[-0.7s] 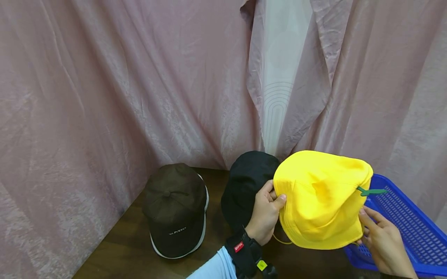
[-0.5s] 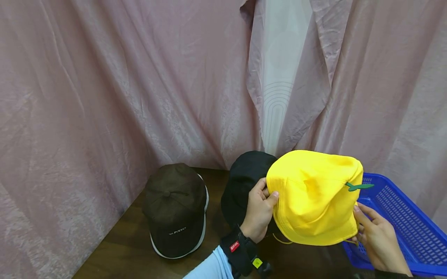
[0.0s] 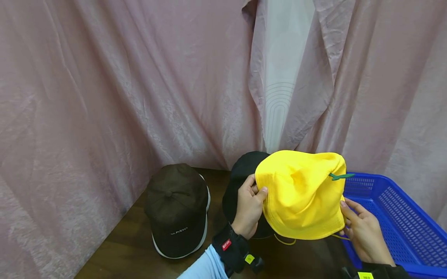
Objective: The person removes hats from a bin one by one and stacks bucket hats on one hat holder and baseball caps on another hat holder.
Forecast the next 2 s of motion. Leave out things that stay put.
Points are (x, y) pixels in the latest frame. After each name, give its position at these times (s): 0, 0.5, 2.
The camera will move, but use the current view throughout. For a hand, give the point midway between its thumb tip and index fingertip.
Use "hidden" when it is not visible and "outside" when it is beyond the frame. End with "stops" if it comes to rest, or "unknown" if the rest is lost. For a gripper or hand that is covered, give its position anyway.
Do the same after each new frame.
yellow bucket hat with green sprout: (302, 194) (282, 190) (260, 185)
left hand: (265, 179) (246, 172) (225, 187)
right hand: (336, 199) (318, 194) (290, 188)

